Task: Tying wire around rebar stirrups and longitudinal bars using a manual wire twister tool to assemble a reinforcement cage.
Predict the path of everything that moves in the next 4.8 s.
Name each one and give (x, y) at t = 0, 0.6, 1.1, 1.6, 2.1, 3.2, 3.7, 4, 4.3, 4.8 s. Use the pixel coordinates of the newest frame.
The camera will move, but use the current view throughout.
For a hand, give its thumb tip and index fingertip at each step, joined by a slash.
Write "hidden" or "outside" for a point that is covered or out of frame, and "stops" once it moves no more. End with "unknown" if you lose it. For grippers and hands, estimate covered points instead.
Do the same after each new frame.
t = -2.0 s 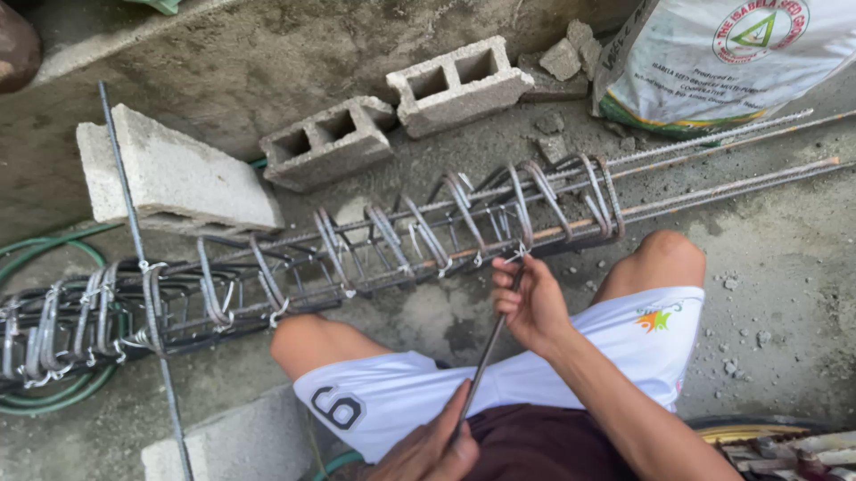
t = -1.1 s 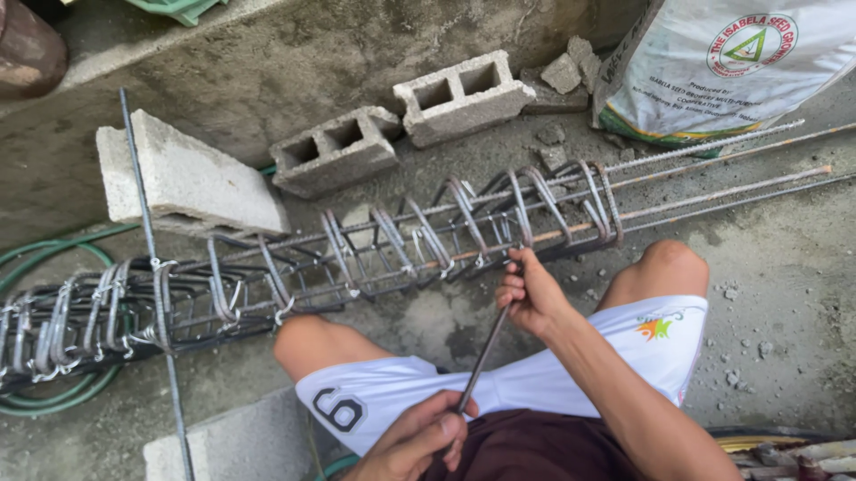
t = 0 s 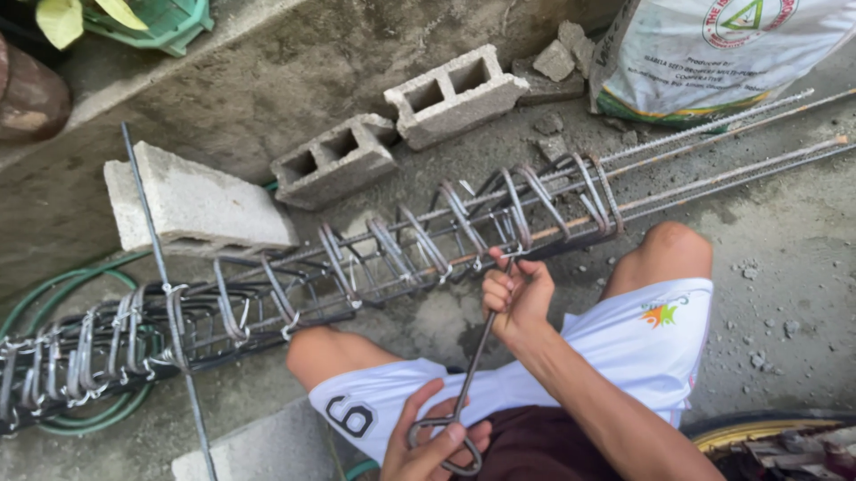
metal wire twister hook with loop handle: (475, 361) (467, 348) (462, 344) (467, 348) (473, 350) (505, 361) (507, 359) (507, 349) (515, 351) (515, 357)
left hand: (452, 436)/(439, 386) (452, 416)/(447, 350) (391, 407)/(400, 343) (435, 421)/(443, 364) (444, 433)/(423, 340) (428, 455)/(473, 393) (492, 442)/(496, 364) (458, 408)/(477, 372) (476, 380)/(484, 422) (510, 419)/(521, 455)
right hand: (522, 263)/(499, 252) (502, 272)/(488, 263) (513, 257)/(507, 264) (512, 255)/(512, 262) (521, 268)/(514, 274) (525, 276)/(526, 279) (527, 273)/(530, 274) (526, 268)/(531, 270) (526, 267)/(530, 270) (523, 272)/(522, 272)

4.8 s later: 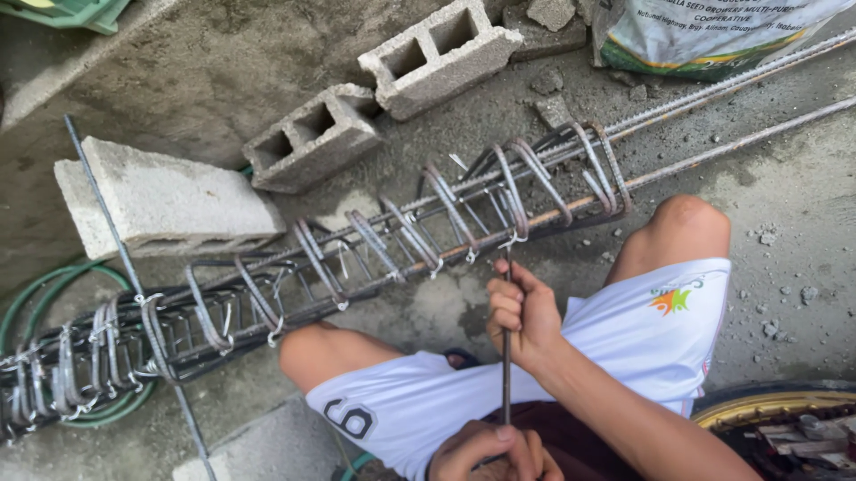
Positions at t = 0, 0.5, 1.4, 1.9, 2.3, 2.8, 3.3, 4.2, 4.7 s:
metal wire twister hook with loop handle: (507, 367) (489, 369) (474, 361) (457, 359) (442, 346) (414, 349) (476, 349) (467, 331) (461, 341)
left hand: (503, 437)/(515, 480) (480, 433)/(508, 458) (462, 425)/(469, 396) (443, 442)/(453, 397) (413, 399)/(429, 380) (360, 403)/(394, 370) (454, 367)/(442, 334) (446, 402)/(453, 364) (436, 408)/(443, 373)
right hand: (515, 267)/(512, 269) (505, 264)/(499, 272) (503, 261)/(487, 274) (500, 257)/(482, 266) (498, 261)/(475, 270) (463, 306)/(446, 288) (461, 369)/(454, 362) (565, 194)/(593, 146) (563, 194)/(589, 154)

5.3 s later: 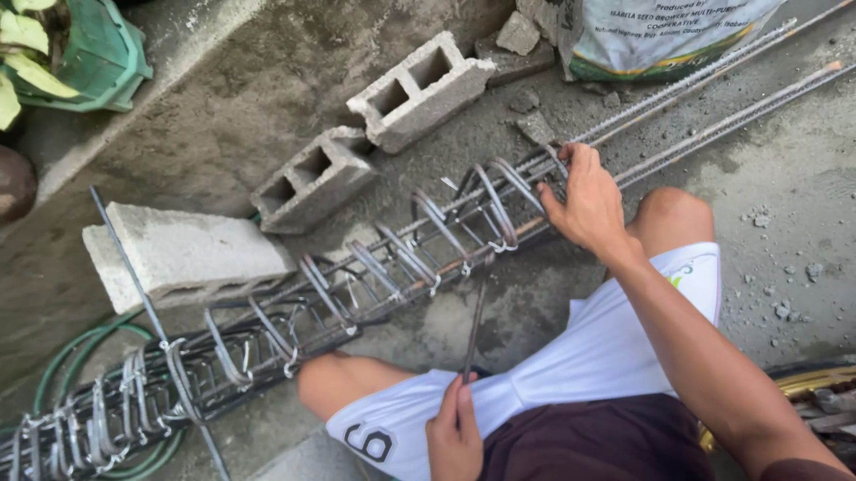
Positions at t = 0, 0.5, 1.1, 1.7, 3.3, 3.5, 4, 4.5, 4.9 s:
metal wire twister hook with loop handle: (472, 345) (468, 346) (473, 338) (473, 343) (133, 445) (123, 422) (105, 392) (70, 403) (128, 390)
left hand: (469, 397)/(470, 378) (467, 407)/(464, 387) (473, 394)/(478, 378) (467, 405)/(474, 390) (194, 434)/(241, 436) (153, 427)/(163, 430) (152, 401)/(155, 416) (90, 431)/(79, 444) (200, 418)/(201, 406)
right hand: (546, 187)/(565, 154) (546, 185)/(564, 152) (543, 187)/(562, 154) (545, 185)/(567, 154) (571, 172)/(578, 176) (557, 189)/(567, 164) (574, 189)/(575, 167) (570, 190)/(571, 167) (501, 224)/(478, 211)

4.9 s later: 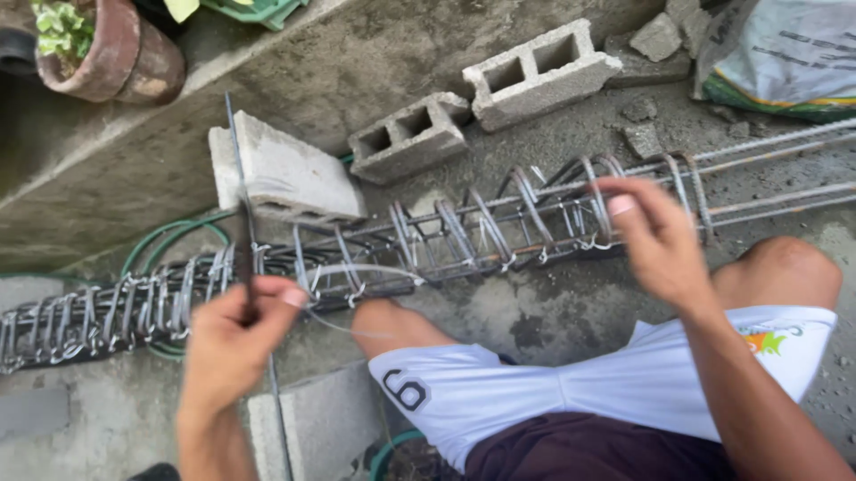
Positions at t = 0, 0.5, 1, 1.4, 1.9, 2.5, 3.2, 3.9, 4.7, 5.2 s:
metal wire twister hook with loop handle: (246, 261) (501, 269) (573, 311) (528, 303) (530, 314) (526, 316) (542, 317) (559, 306) (572, 319) (538, 315)
short looped piece of tie wire: (361, 274) (550, 307) (560, 291) (593, 288) (568, 309) (561, 293) (566, 324) (556, 324) (558, 318) (569, 337)
left hand: (294, 304)/(295, 295) (496, 298)/(501, 299) (582, 352)/(537, 285) (561, 355)/(543, 307) (553, 361)/(541, 327) (545, 346)/(499, 289) (552, 356)/(548, 345) (571, 370)/(552, 314) (554, 362)/(554, 339) (562, 353)/(575, 367)
right hand: (619, 207)/(595, 190) (554, 252)/(517, 287) (615, 238)/(581, 262) (606, 290)/(574, 246) (588, 292)/(573, 283) (577, 284)/(571, 267) (563, 326)/(544, 291) (553, 300)/(542, 293) (557, 294)/(547, 293) (591, 281)/(573, 287)

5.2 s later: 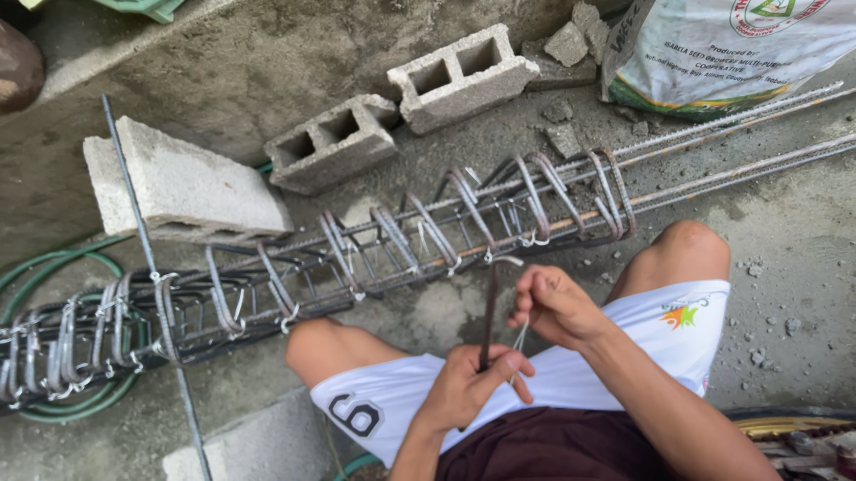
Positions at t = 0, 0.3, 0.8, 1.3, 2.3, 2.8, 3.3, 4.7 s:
metal wire twister hook with loop handle: (488, 323) (512, 320) (484, 325) (488, 321) (497, 287) (497, 281) (490, 280) (490, 260)
short looped piece of tie wire: (520, 341) (507, 306) (509, 299) (511, 318) hidden hidden hidden hidden
left hand: (515, 359)/(529, 371) (496, 347)/(502, 342) (501, 344)/(513, 350) (505, 349)/(516, 354) (482, 340)/(493, 323) (483, 333)/(495, 317) (477, 331)/(482, 313) (462, 306)/(467, 279)
right hand: (534, 282)/(518, 289) (517, 276)/(498, 266) (516, 283)/(499, 267) (518, 296)/(505, 290) (625, 230)/(643, 202) (589, 243)/(592, 194) (572, 230)/(590, 212) (570, 195)/(577, 197)

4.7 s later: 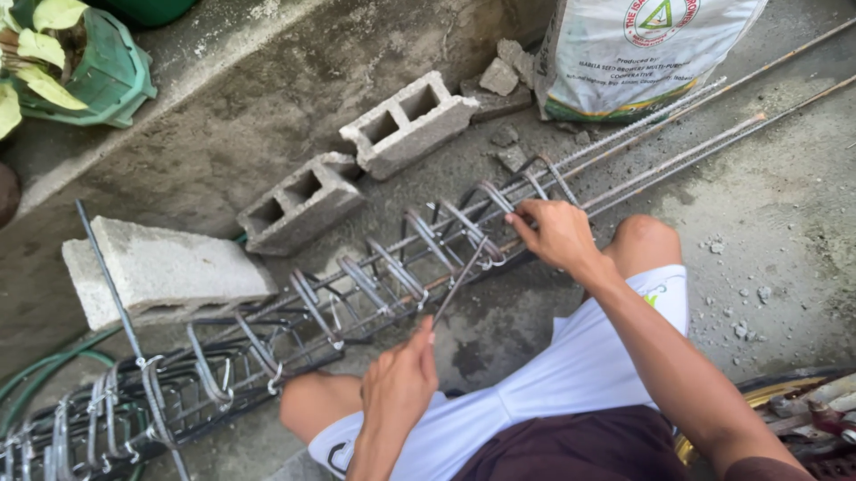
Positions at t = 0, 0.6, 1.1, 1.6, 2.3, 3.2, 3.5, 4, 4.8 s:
metal wire twister hook with loop handle: (451, 294) (448, 300) (448, 303) (444, 300) (420, 333) (436, 273) (432, 278) (427, 284) (482, 309)
short looped piece of tie wire: hidden hidden hidden hidden hidden hidden hidden (551, 270) (518, 308)
left hand: (431, 343)/(433, 316) (415, 353)/(420, 321) (413, 349)/(419, 319) (406, 344)/(414, 313) (382, 393)/(387, 360) (411, 323)/(414, 303) (399, 331)/(401, 308) (427, 333)/(417, 325) (500, 344)/(504, 342)
right hand: (515, 220)/(523, 220) (512, 223)/(519, 224) (523, 223)/(526, 225) (522, 218)/(522, 218) (520, 222)/(522, 223) (500, 228)/(511, 231) (504, 229)/(518, 232) (558, 234)/(540, 232) (523, 302)/(505, 303)

